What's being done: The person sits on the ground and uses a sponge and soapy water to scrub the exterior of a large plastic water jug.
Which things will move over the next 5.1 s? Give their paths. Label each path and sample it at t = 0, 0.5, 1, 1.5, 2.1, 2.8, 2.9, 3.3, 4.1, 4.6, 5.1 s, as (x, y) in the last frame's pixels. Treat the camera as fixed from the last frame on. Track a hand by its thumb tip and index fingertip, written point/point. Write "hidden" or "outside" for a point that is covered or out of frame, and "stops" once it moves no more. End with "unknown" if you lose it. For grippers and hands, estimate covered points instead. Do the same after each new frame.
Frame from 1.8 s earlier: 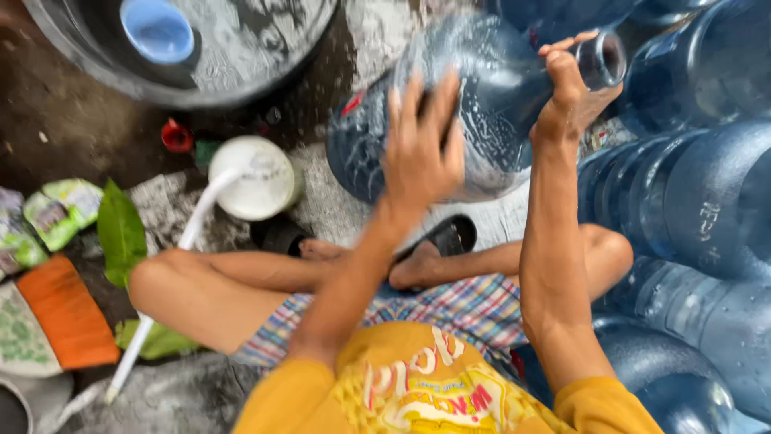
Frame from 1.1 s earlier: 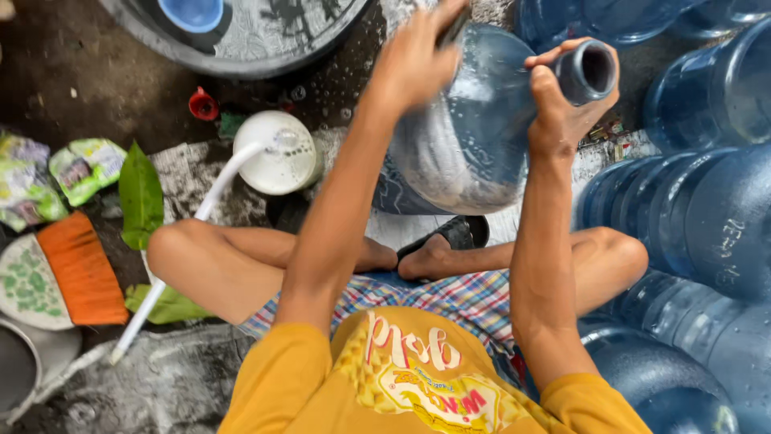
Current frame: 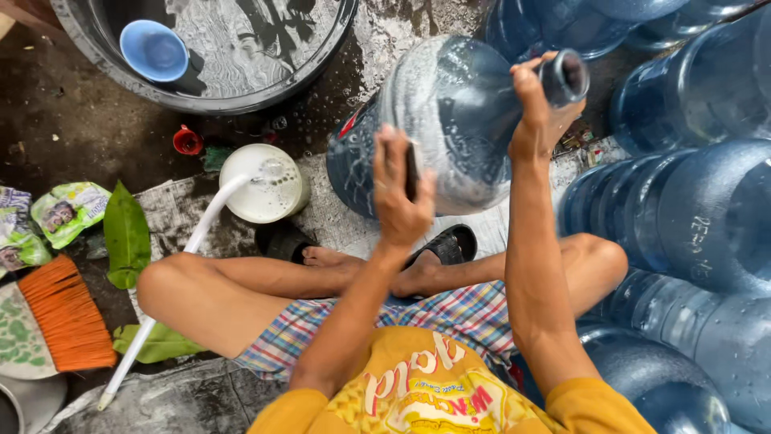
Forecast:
soapy blue water jug with red label: (440, 127) (414, 118) (399, 90) (405, 78) (410, 75) (410, 84) (411, 86) (411, 95) (414, 88) (414, 84) (419, 89)
dark scrubbing sponge: (407, 169) (415, 151) (335, 67) (395, 118) (444, 111) (454, 151) (479, 132) (484, 107) (431, 165) (471, 157) (438, 180)
left hand: (423, 159)/(394, 119) (425, 169)/(426, 118) (359, 85)/(323, 42) (354, 139)/(373, 91) (435, 60)/(414, 38) (435, 59)/(413, 39) (436, 63)/(427, 45) (428, 59)/(403, 48) (429, 56)/(396, 40) (428, 69)/(415, 39) (433, 58)/(425, 43)
right hand: (528, 65)/(550, 56) (467, 83)/(483, 74) (362, 40)/(401, 24) (382, 152)/(388, 110) (439, 125)/(466, 91) (440, 157)/(475, 142) (480, 138)/(501, 127) (489, 112)/(502, 95) (429, 173)/(463, 152) (443, 175)/(477, 168) (429, 184)/(460, 177)

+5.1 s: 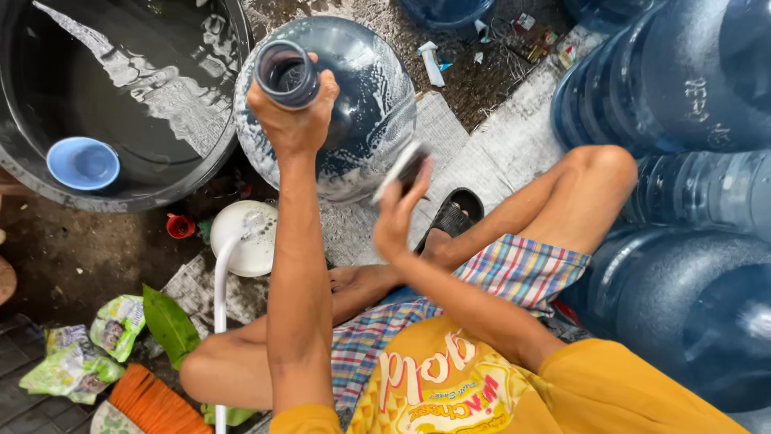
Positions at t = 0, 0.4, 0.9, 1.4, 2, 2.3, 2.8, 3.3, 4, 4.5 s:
soapy blue water jug with red label: (328, 106) (327, 97) (322, 93) (349, 106) (343, 107) (337, 106) (338, 107) (337, 110) (332, 111) (339, 102)
dark scrubbing sponge: (404, 172) (343, 188) (403, 160) (428, 94) (403, 21) (375, 1) outside (311, 11) (415, 56) (417, 44)
left hand: (325, 70)/(309, 61) (326, 61)/(309, 51) (325, 68)/(309, 51) (355, 94)/(344, 75) (353, 88)/(336, 65) (354, 76)/(311, 63) (354, 66)/(307, 63) (350, 72)/(305, 66) (344, 76)/(305, 72) (354, 66)/(312, 59)
right hand: (395, 182)/(425, 158) (355, 195)/(363, 198) (404, 170)/(432, 143) (422, 106)/(440, 65) (403, 44)/(396, 5) (373, 30)/outside (316, 21)/outside (308, 5)/outside (404, 68)/(407, 24) (401, 73)/(405, 25)

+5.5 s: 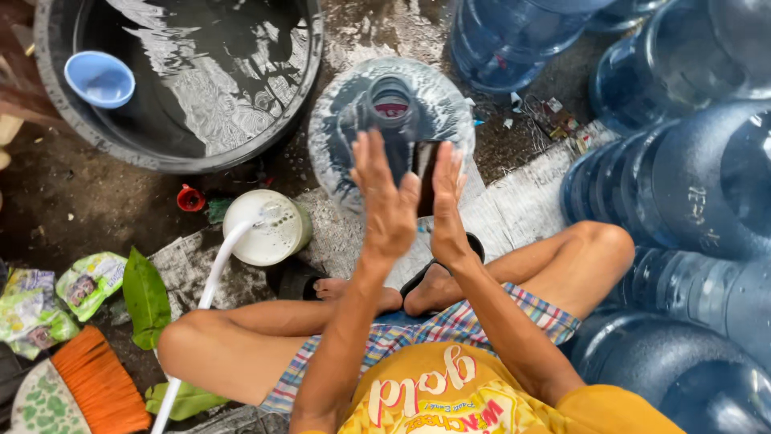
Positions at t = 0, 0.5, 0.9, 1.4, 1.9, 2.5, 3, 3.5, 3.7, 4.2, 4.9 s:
soapy blue water jug with red label: (392, 135) (392, 135) (396, 129) (401, 146) (429, 153) (427, 146) (426, 147) (413, 146) (414, 151) (418, 162) (396, 139)
dark scrubbing sponge: (425, 176) (417, 172) (418, 189) (369, 191) (393, 186) (435, 203) (443, 229) (410, 211) (372, 164) (361, 172) (426, 165)
left hand: (416, 174)/(379, 130) (413, 196)/(414, 161) (417, 196)/(397, 168) (385, 199)/(358, 167) (403, 193)/(398, 158) (438, 216)/(444, 182) (445, 234)/(449, 208) (414, 223)/(408, 197) (387, 182)/(374, 150) (382, 190)/(369, 162) (422, 191)/(425, 156)
right hand: (434, 192)/(443, 150) (440, 120)/(420, 91) (373, 121)/(407, 91) (383, 125)/(401, 101) (457, 144)/(481, 128) (465, 136)/(496, 122) (459, 134)/(488, 120) (401, 147)/(419, 124) (392, 155)/(405, 119) (382, 137)/(391, 114) (396, 52)/(417, 41)

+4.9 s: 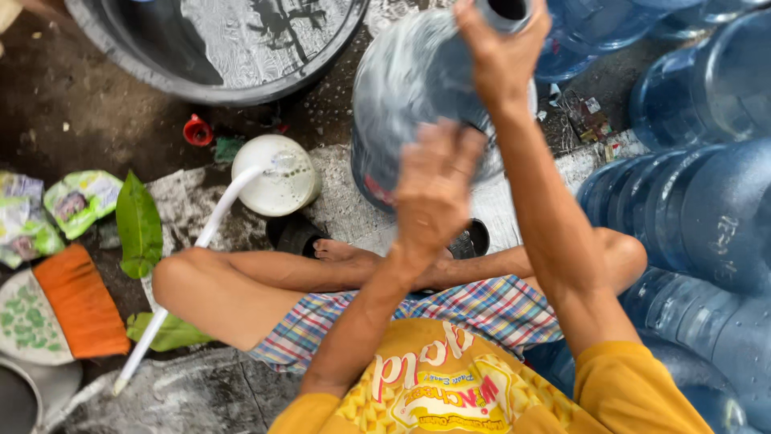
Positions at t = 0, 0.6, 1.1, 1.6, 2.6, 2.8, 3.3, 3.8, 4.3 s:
soapy blue water jug with red label: (440, 106) (475, 108) (495, 126) (490, 116) (485, 136) (485, 141) (484, 127) (502, 109) (487, 129)
dark scrubbing sponge: (464, 141) (421, 119) (380, 138) (448, 136) (437, 118) (377, 112) (437, 128) (366, 114) (436, 115)
left hand: (453, 167)/(465, 130) (420, 125)/(403, 91) (391, 137)/(369, 119) (450, 165)/(434, 136) (430, 134)/(425, 106) (390, 119)/(380, 98) (434, 139)/(419, 112) (395, 134)/(374, 123) (433, 130)/(423, 105)
right hand: (459, 7)/outside (613, 65)/(624, 54) (656, 125)/(664, 110) (647, 130)/(652, 121) (638, 146)/(642, 122) (638, 147)/(642, 124) (638, 126)/(644, 104) (662, 136)/(667, 124) (632, 145)/(640, 122)

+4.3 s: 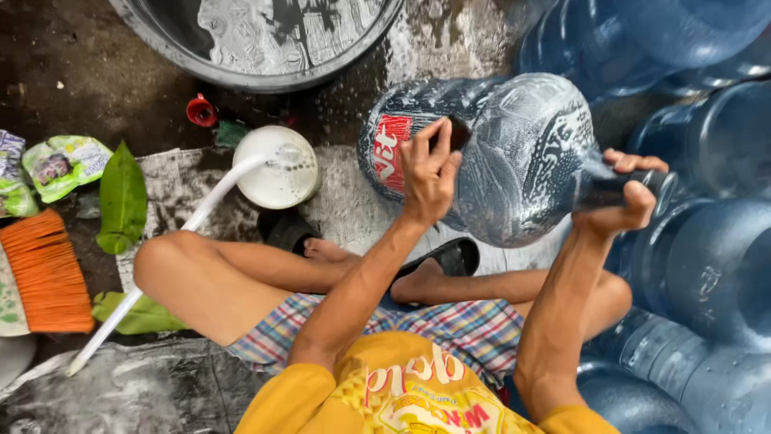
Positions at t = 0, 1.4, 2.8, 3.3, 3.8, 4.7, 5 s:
soapy blue water jug with red label: (496, 157) (494, 171) (474, 186) (470, 185) (476, 181) (491, 187) (486, 192)
dark scrubbing sponge: (451, 135) (290, 155) (456, 95) (425, 113) (398, 110) (362, 129) (359, 171)
left hand: (445, 149)/(440, 123) (297, 153)/(293, 161) (460, 114)/(460, 85) (428, 128)/(429, 91) (405, 121)/(400, 95) (367, 134)/(356, 113) (372, 172)/(355, 149)
right hand: (631, 194)/(641, 174) (636, 168)/(656, 163) (612, 198)/(632, 184) (610, 188)/(630, 177) (615, 180)/(634, 169) (633, 203)/(644, 200) (616, 195)/(614, 196)

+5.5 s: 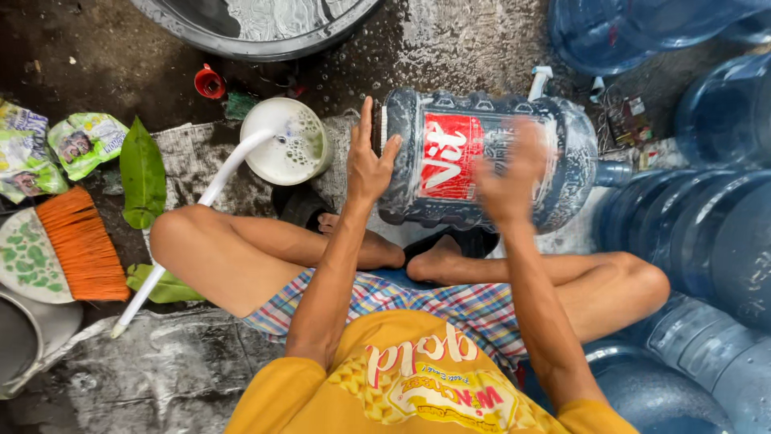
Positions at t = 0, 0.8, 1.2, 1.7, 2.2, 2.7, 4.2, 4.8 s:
soapy blue water jug with red label: (492, 160) (496, 155) (497, 149) (499, 152) (493, 153) (496, 153) (499, 142) (495, 137)
dark scrubbing sponge: (378, 129) (395, 163) (400, 136) (403, 148) (390, 166) (383, 168) (386, 177) (386, 105)
left hand: (397, 132)/(367, 93) (412, 161)/(406, 125) (412, 146)/(415, 102) (422, 152)/(417, 111) (410, 169)/(395, 125) (404, 168)/(385, 127) (409, 178)/(397, 151) (401, 121)/(386, 78)
right hand: (490, 154)/(525, 121) (433, 155)/(437, 126) (436, 154)/(441, 126) (437, 156)/(442, 126) (435, 147)/(442, 117) (437, 128)/(443, 102) (436, 103)/(442, 78) (436, 98)/(441, 76)

